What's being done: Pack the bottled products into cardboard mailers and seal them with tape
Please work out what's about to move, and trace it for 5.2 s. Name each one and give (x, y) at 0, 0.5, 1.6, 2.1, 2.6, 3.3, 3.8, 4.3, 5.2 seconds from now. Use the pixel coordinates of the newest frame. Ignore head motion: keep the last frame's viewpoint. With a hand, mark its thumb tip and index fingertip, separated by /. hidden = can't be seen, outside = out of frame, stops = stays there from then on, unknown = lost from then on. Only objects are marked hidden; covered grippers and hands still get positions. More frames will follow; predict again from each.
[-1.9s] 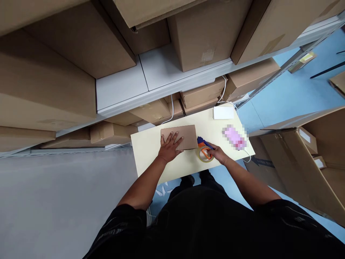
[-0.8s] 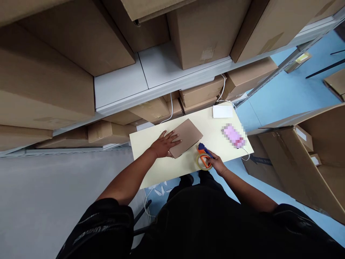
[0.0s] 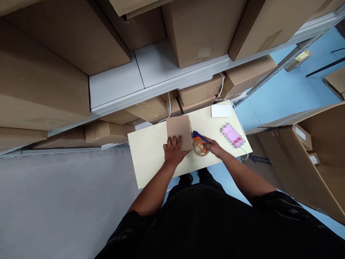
small cardboard mailer box: (180, 134) (180, 133) (176, 139) (177, 138) (177, 138) (177, 137) (177, 138) (177, 139) (178, 152)
blue and orange tape dispenser: (201, 144) (198, 167) (201, 139) (208, 163) (203, 158) (210, 161) (211, 142) stops
left hand: (189, 150)/(181, 135) (191, 148)/(181, 134) (181, 152)/(185, 138) (183, 150)/(185, 136) (183, 150)/(185, 136) (184, 150)/(185, 135) (184, 150)/(185, 137) (159, 141)/(164, 142) unknown
right hand: (204, 147)/(200, 136) (202, 170)/(199, 157) (205, 141)/(199, 132) (213, 165)/(207, 153) (206, 162)/(200, 150) (215, 162)/(212, 154) (215, 144)/(216, 142) (194, 129)/(193, 130) (196, 160)/(194, 149)

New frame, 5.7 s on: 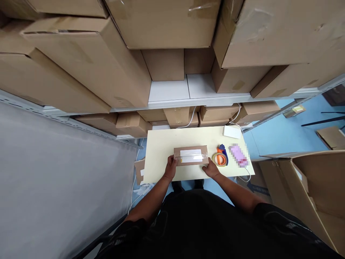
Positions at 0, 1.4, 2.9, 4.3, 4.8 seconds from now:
left hand: (176, 157)/(175, 158) (181, 141)/(181, 139) (224, 130)/(223, 130) (235, 132)/(234, 134) (239, 138)/(240, 134)
right hand: (204, 167)/(204, 161) (228, 152)/(226, 149) (238, 134)/(238, 135) (244, 134)/(241, 136) (243, 133)/(242, 136)

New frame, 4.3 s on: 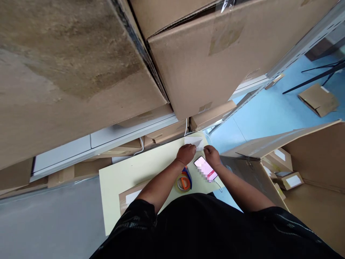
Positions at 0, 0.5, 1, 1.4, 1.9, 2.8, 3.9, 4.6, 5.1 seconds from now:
white adhesive label: (195, 143) (197, 148) (208, 151) (218, 155) (210, 154) (106, 234) outside outside outside
left hand: (195, 149)/(195, 151) (201, 155)/(202, 148) (193, 153)/(195, 143) (195, 152)/(196, 142) (197, 150)/(196, 149) (95, 226)/(101, 224) outside/(95, 254) outside/(102, 251) outside/(100, 254)
right hand: (206, 148)/(204, 150) (205, 147)/(204, 150) (213, 149)/(215, 153) (225, 155)/(226, 159) (215, 159)/(216, 162) (118, 235)/(112, 226) (93, 253)/(103, 250) (96, 255)/(107, 250) (95, 256)/(104, 255)

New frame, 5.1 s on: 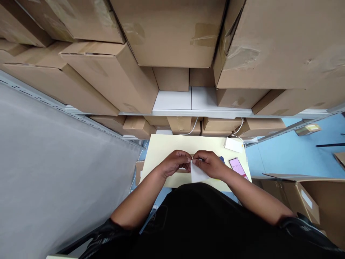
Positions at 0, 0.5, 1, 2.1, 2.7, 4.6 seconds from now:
white adhesive label: (199, 171) (199, 171) (196, 154) (191, 153) (193, 155) (169, 170)
left hand: (192, 161)/(192, 162) (192, 160)/(193, 161) (194, 155)/(193, 159) (192, 158)/(190, 161) (194, 161)/(191, 163) (120, 178)/(119, 179)
right hand: (193, 160)/(194, 164) (195, 159)/(195, 163) (201, 157)/(196, 157) (196, 163)/(188, 156) (196, 166)/(190, 159) (176, 165)/(177, 169)

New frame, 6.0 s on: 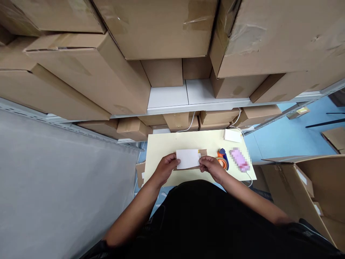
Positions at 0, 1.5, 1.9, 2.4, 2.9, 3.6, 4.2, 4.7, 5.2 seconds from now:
small cardboard mailer box: (191, 160) (191, 160) (191, 160) (191, 160) (191, 159) (196, 152) (252, 178) (304, 207) (327, 216)
white adhesive label: (188, 158) (191, 160) (191, 160) (191, 159) (191, 158) (197, 150) (262, 180) (321, 214) outside
left hand: (180, 160)/(180, 162) (183, 160)/(180, 165) (172, 161)/(172, 163) (174, 164)/(175, 160) (175, 163)/(175, 161) (172, 159)/(176, 151) (260, 190)/(254, 177) outside outside
right hand: (199, 160)/(200, 163) (202, 160)/(203, 164) (210, 161)/(211, 163) (208, 160)/(207, 160) (208, 160)/(205, 159) (221, 163)/(216, 161) (313, 227)/(295, 213) outside outside

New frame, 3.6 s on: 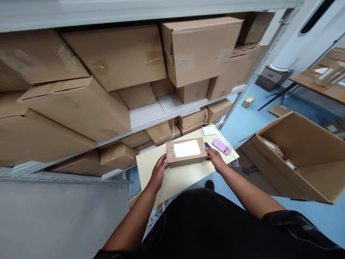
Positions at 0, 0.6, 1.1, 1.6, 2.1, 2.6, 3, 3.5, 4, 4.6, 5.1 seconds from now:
small cardboard mailer box: (187, 152) (236, 155) (279, 161) (295, 161) (297, 153) (276, 151) stops
white adhesive label: (187, 149) (242, 152) (288, 160) (304, 159) (307, 150) (289, 151) (289, 151) (289, 151) (289, 151) (289, 151) hidden
left hand: (167, 159)/(168, 153) (237, 153)/(232, 148) (307, 155)/(294, 151) (325, 143)/(315, 143) (324, 126)/(317, 129) (320, 125)/(312, 128) (321, 125)/(314, 129) (320, 124)/(313, 129) (320, 124)/(311, 128) (317, 132)/(304, 135) (297, 145)/(286, 146)
right hand: (206, 148)/(203, 150) (279, 164)/(268, 162) outside/(336, 178) outside outside outside outside outside outside outside/(344, 153) (329, 147)/(320, 150)

